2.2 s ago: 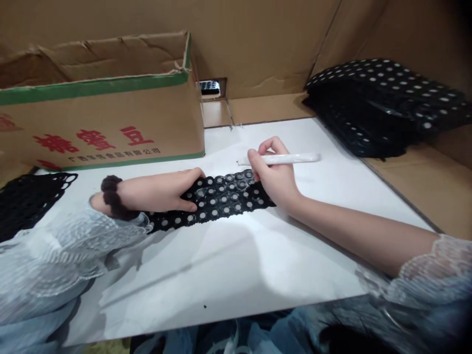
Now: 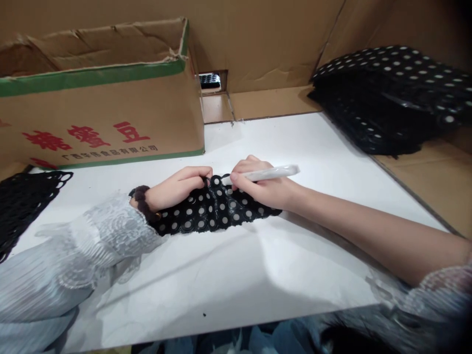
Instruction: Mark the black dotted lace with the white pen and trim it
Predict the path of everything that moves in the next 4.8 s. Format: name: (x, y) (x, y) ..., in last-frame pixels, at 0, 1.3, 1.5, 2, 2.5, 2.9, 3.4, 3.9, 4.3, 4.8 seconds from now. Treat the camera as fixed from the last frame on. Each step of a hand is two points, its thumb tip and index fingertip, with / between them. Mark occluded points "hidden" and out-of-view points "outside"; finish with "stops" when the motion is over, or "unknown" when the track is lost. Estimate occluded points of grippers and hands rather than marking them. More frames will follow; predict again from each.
white pen: (262, 175) (270, 169) (269, 171) (261, 191) (263, 172) (265, 179) (262, 179) (245, 196) (255, 178) (253, 173)
black dotted lace strip: (208, 207) (214, 210) (214, 212) (214, 217) (212, 215) (206, 215) (205, 214) (210, 221) (208, 208) (204, 198)
left hand: (204, 183)/(206, 189) (222, 187)/(215, 188) (226, 203)/(211, 192) (229, 202)/(213, 205) (222, 196)/(209, 195) (224, 197)/(209, 200) (222, 208)/(210, 214) (225, 206)/(216, 213) (220, 217)/(204, 194) (208, 226)/(200, 226)
right hand: (233, 177)/(238, 195) (247, 178)/(251, 196) (245, 182)/(250, 195) (232, 191)/(246, 201) (240, 176)/(251, 192) (241, 188)/(254, 200) (239, 191)/(252, 202) (227, 197)/(239, 207) (236, 190)/(241, 189) (231, 181)/(240, 184)

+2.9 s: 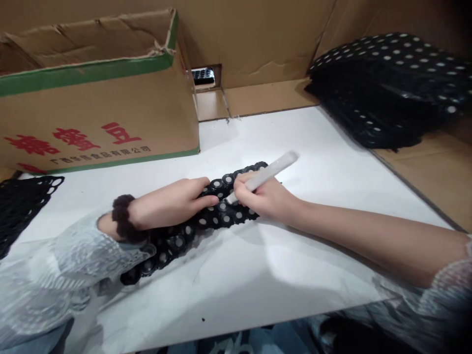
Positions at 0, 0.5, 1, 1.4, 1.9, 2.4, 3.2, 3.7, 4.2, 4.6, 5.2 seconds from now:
white pen: (263, 177) (260, 177) (242, 196) (252, 176) (250, 172) (251, 179) (250, 178) (249, 178) (269, 151) (264, 166) (260, 174)
black dotted lace strip: (203, 216) (201, 216) (207, 223) (204, 210) (200, 199) (197, 198) (197, 197) (197, 196) (198, 214) (204, 217) (198, 210)
left hand: (220, 197)/(206, 201) (219, 209)/(207, 215) (222, 207)/(213, 214) (217, 218)/(200, 194) (205, 228)/(197, 228) (221, 228)/(206, 225) (212, 219)/(206, 223) (222, 213)/(209, 223) (214, 182)/(194, 184) (222, 174)/(202, 181) (184, 195)/(198, 182)
right hand: (238, 187)/(252, 200) (236, 191)/(249, 202) (224, 197)/(237, 207) (233, 190)/(238, 189) (227, 181)/(237, 183) (241, 188)/(248, 180) (241, 188)/(247, 181) (240, 188)/(246, 183) (252, 155)/(258, 154) (253, 169)/(251, 168) (251, 176)/(251, 172)

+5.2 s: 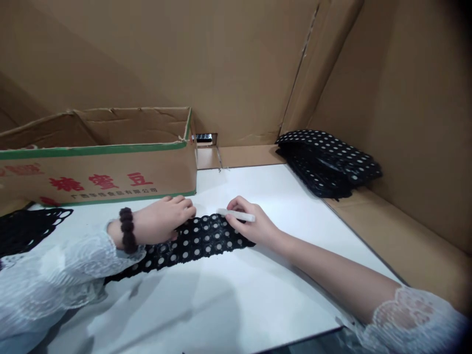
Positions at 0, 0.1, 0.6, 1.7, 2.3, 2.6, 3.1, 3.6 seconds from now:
white pen: (237, 214) (238, 214) (239, 213) (259, 213) (259, 221) (250, 221) (256, 214) (261, 218)
black dotted lace strip: (188, 242) (189, 243) (196, 242) (210, 238) stops
left hand: (178, 229)/(191, 218) (193, 226)/(199, 219) (206, 219)/(202, 219) (224, 217)/(225, 221) (224, 215)/(223, 223) (224, 215)/(217, 225) (223, 214)/(219, 223) (225, 225)/(221, 226)
right hand: (230, 215)/(231, 213) (231, 215)/(231, 212) (230, 208)/(227, 209) (243, 208)/(243, 205) (243, 219)/(245, 217) (237, 218)/(239, 219) (241, 215)/(245, 215) (245, 219)/(247, 219)

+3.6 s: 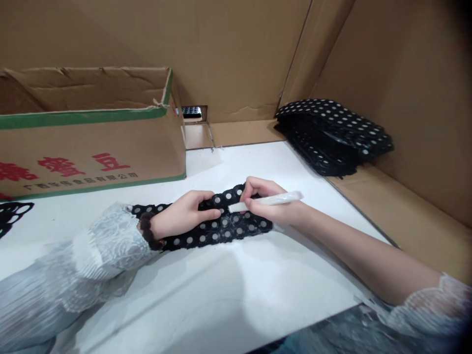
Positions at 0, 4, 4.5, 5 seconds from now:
white pen: (265, 202) (256, 199) stops
black dotted lace strip: (206, 226) (182, 228) stops

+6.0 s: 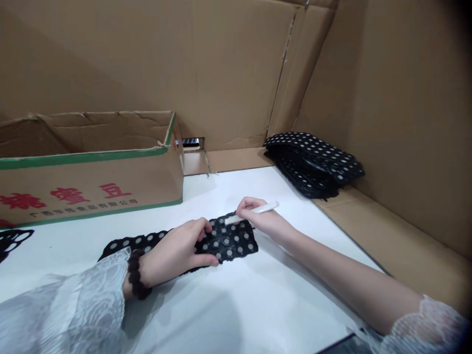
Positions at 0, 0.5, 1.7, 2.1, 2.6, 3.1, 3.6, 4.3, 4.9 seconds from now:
white pen: (252, 212) (237, 222) (238, 218) (239, 217) (238, 217) (236, 217) (241, 221) (237, 222) (257, 195)
black dotted lace strip: (187, 245) (180, 236) (181, 237) (179, 235) (178, 235) (176, 236) (180, 236) (178, 238) (186, 240)
left hand: (218, 262)/(210, 235) (211, 251)/(205, 251) (203, 249)/(208, 247) (204, 244)/(213, 238) (208, 241)/(208, 246) (211, 241)/(206, 243) (209, 252)/(203, 258) (208, 250)/(204, 259) (217, 243)/(204, 243)
right hand: (238, 212)/(240, 215) (228, 227)/(228, 227) (229, 226)/(230, 230) (228, 222)/(230, 228) (228, 223)/(231, 230) (226, 227)/(227, 232) (232, 231)/(233, 233) (229, 235)/(230, 238) (244, 196)/(243, 201)

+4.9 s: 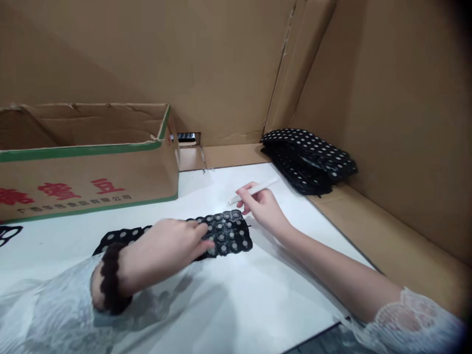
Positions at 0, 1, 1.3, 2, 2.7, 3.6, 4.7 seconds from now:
white pen: (253, 191) (251, 204) (249, 210) (235, 223) (246, 210) (234, 229) (244, 217)
black dotted lace strip: (181, 236) (182, 248) (183, 249) (176, 238) (181, 244) (173, 230) (180, 250)
left hand: (212, 238)/(199, 238) (210, 216)/(212, 219) (211, 216)/(214, 220) (214, 214)/(210, 219) (217, 216)/(213, 215) (214, 219)/(209, 225) (215, 229)/(207, 227)
right hand: (239, 192)/(238, 197) (237, 205)/(239, 212) (235, 210)/(236, 216) (223, 215)/(223, 217) (235, 213)/(240, 219) (222, 220)/(225, 225) (229, 221)/(232, 226)

